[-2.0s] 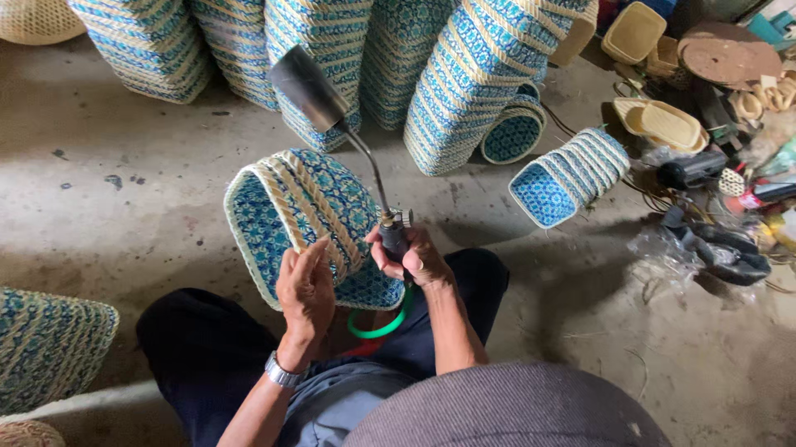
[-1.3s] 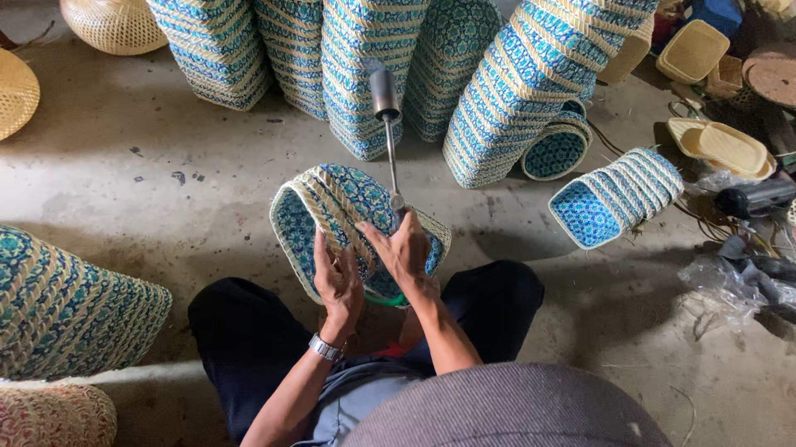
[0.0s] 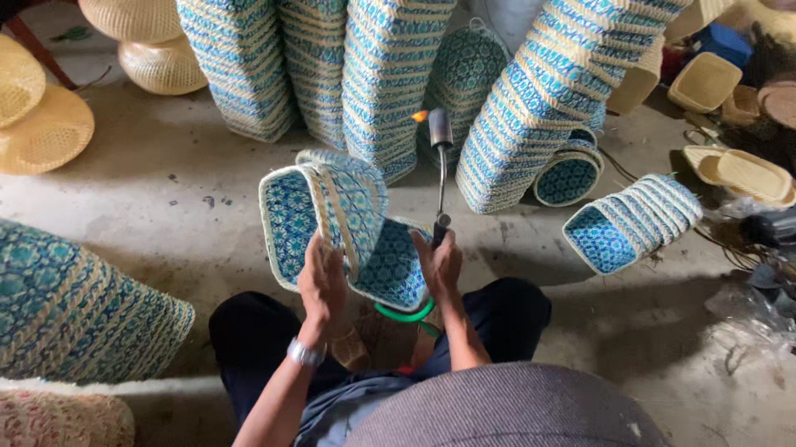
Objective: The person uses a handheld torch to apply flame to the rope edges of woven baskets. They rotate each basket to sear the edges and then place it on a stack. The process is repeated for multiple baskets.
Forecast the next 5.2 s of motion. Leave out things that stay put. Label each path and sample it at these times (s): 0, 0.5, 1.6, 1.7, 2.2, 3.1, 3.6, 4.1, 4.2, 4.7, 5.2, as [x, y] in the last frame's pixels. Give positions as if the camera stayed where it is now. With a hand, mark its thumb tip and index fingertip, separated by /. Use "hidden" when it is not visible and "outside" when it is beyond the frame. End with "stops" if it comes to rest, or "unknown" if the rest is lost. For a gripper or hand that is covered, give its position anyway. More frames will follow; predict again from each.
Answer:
handheld gas torch with green hose: [443, 184] [380, 171] [392, 209] [379, 212] [377, 208] [396, 203] [402, 205] [412, 206] [412, 205] [408, 211] [400, 222]
blue patterned woven basket: [301, 223] [321, 247] [275, 208] [269, 208] [243, 226] [248, 229] [256, 239] [248, 238] [247, 235] [247, 213] [247, 203]
blue patterned woven basket: [348, 209] [366, 232] [247, 292] stops
left hand: [340, 253]/[317, 231] [359, 266]/[347, 253] [245, 220]/[240, 201] [231, 217]/[225, 202] [180, 210]/[184, 212] [164, 218]/[177, 225] [169, 216]/[181, 226] [156, 220]/[176, 231] [159, 226]/[184, 227] [189, 246]/[208, 228] [201, 242]/[221, 217]
right hand: [413, 233]/[436, 238] [353, 232]/[391, 228] [421, 247]/[432, 259] [416, 251]/[428, 261] [425, 244]/[428, 246] [441, 235]/[454, 245] [450, 233]/[461, 241] [462, 238]/[465, 239] [462, 238]/[464, 238] [455, 244]/[460, 246] [444, 259]/[452, 264]

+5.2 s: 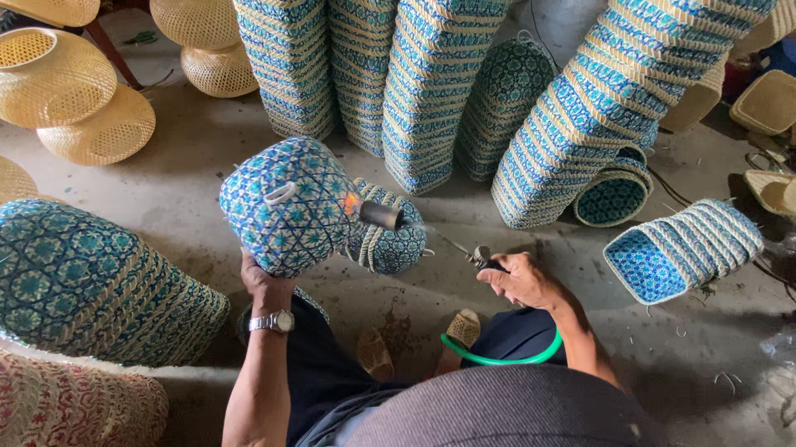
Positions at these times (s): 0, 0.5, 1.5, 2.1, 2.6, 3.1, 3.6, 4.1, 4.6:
handheld gas torch with green hose: [438, 236] [447, 225] [432, 217] [403, 216] [410, 224] [406, 240] [419, 242] [444, 234] [437, 211]
blue patterned woven basket: [289, 207] [302, 214] [318, 222] [321, 219] [302, 209] [289, 205] [294, 205] [300, 197] [322, 215]
left hand: [244, 242]/[264, 219] [230, 226]/[243, 223] [265, 238]/[274, 239] [303, 247]/[306, 237] [298, 243]/[302, 234] [279, 239]/[287, 233] [263, 245]/[269, 246] [248, 234]/[261, 222] [279, 221]/[287, 207]
right hand: [481, 277]/[488, 283] [491, 266]/[500, 277] [468, 251]/[483, 262] [438, 252]/[455, 254] [444, 261]/[464, 261] [441, 274]/[456, 276] [450, 275]/[468, 288] [478, 265]/[485, 280] [477, 243]/[490, 259]

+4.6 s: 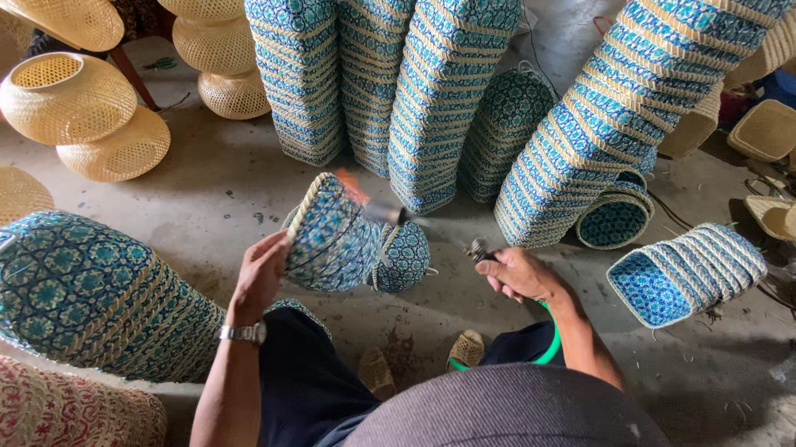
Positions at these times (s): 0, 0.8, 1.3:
handheld gas torch with green hose: [442, 233] [412, 247] [427, 235]
blue patterned woven basket: [330, 236] [296, 232] [290, 209]
left hand: [288, 241]/[297, 227] [331, 262]/[328, 241] [326, 278]/[336, 254]
right hand: [481, 265]/[494, 281] [452, 277]/[473, 277] [457, 268]/[477, 272]

